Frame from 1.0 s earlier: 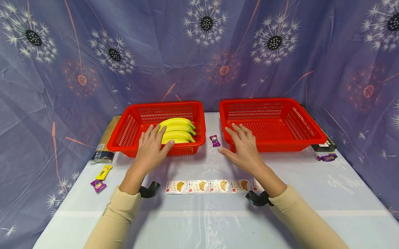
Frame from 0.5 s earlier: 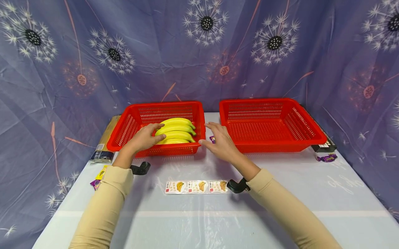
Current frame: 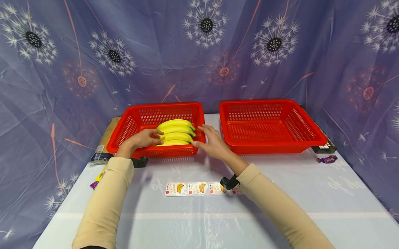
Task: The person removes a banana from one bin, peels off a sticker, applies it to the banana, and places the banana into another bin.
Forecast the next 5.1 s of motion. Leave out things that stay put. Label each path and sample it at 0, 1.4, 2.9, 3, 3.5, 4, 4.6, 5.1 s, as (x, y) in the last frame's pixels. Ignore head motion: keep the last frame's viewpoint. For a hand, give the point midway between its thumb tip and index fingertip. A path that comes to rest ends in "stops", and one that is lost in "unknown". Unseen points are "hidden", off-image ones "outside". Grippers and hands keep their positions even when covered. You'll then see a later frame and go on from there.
yellow banana: (175, 142) (172, 140) (213, 167) stops
left hand: (163, 139) (162, 140) (202, 169) (203, 168) (203, 167) (216, 172) (243, 189) (243, 190)
right hand: (196, 135) (196, 137) (197, 136) (197, 136) (198, 136) (220, 148) (260, 181) (267, 188)

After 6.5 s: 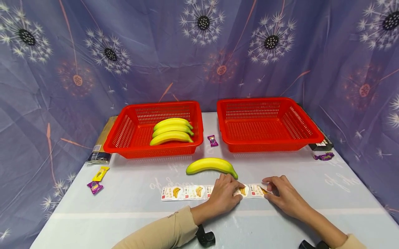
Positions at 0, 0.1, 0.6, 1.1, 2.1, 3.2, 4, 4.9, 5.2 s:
white sticker with banana picture: (259, 190) (259, 190) (260, 192) (269, 183) (222, 161) (212, 159) stops
left hand: (243, 193) (243, 193) (243, 193) (243, 193) (215, 175) (204, 160) (204, 160) (207, 162) (207, 163)
right hand: (267, 192) (267, 192) (269, 194) (275, 184) (228, 161) (216, 160) (217, 160) (213, 163) (215, 163)

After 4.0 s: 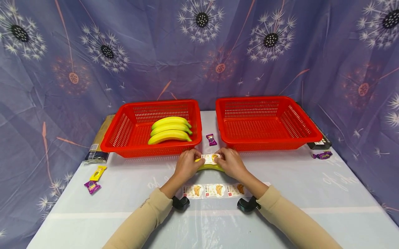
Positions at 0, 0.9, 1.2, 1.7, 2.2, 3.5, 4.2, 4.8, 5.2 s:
yellow banana: (210, 165) (210, 164) (210, 163) (210, 164) (210, 164) (210, 166) (212, 168) (212, 168) (216, 156)
left hand: (202, 160) (205, 162) (205, 162) (205, 164) (205, 164) (196, 170) (196, 171) (196, 171) (197, 163)
right hand: (216, 159) (212, 162) (213, 162) (215, 162) (214, 164) (217, 165) (246, 157) (270, 144) (269, 144)

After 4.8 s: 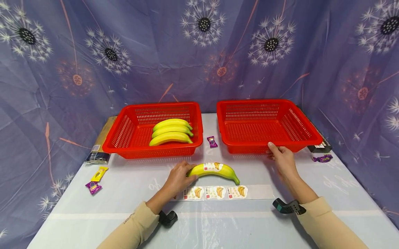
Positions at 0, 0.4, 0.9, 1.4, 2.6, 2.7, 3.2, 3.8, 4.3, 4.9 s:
yellow banana: (213, 169) (217, 157) (240, 128) (253, 122) (250, 138) (250, 138) (251, 142) stops
white sticker with banana picture: (213, 167) (215, 155) (235, 125) (251, 120) (255, 137) (255, 137) (251, 140) stops
left hand: (197, 173) (198, 164) (219, 135) (236, 125) (243, 139) (243, 140) (242, 140) (236, 130) (199, 126) (161, 127)
right hand: (270, 147) (269, 146) (271, 149) (271, 149) (271, 149) (271, 149) (272, 150) (270, 152) (244, 159) (204, 146)

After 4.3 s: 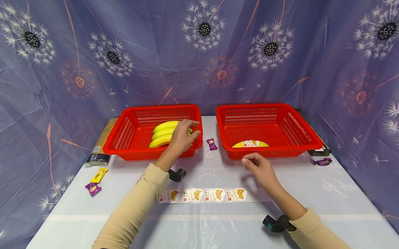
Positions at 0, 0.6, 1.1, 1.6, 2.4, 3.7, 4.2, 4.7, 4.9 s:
yellow banana: (166, 140) (166, 140) (166, 140) (171, 139) (172, 138) (176, 156) (200, 171) (211, 170) (212, 170)
left hand: (199, 128) (162, 129) (160, 133) (161, 139) (158, 138) (157, 163) (183, 176) (197, 173) (199, 173)
right hand: (243, 161) (204, 148) (196, 138) stops

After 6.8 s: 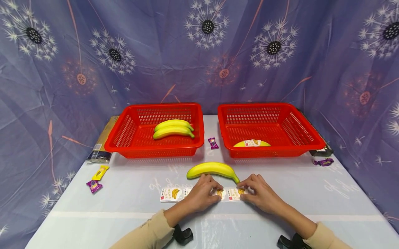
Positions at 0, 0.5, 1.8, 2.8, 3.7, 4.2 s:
white sticker with banana picture: (236, 194) (237, 196) (237, 197) (240, 197) (220, 167) (216, 167)
left hand: (222, 196) (222, 199) (222, 199) (223, 199) (221, 197) (207, 176)
right hand: (240, 195) (241, 198) (244, 197) (247, 198) (226, 168) (221, 168)

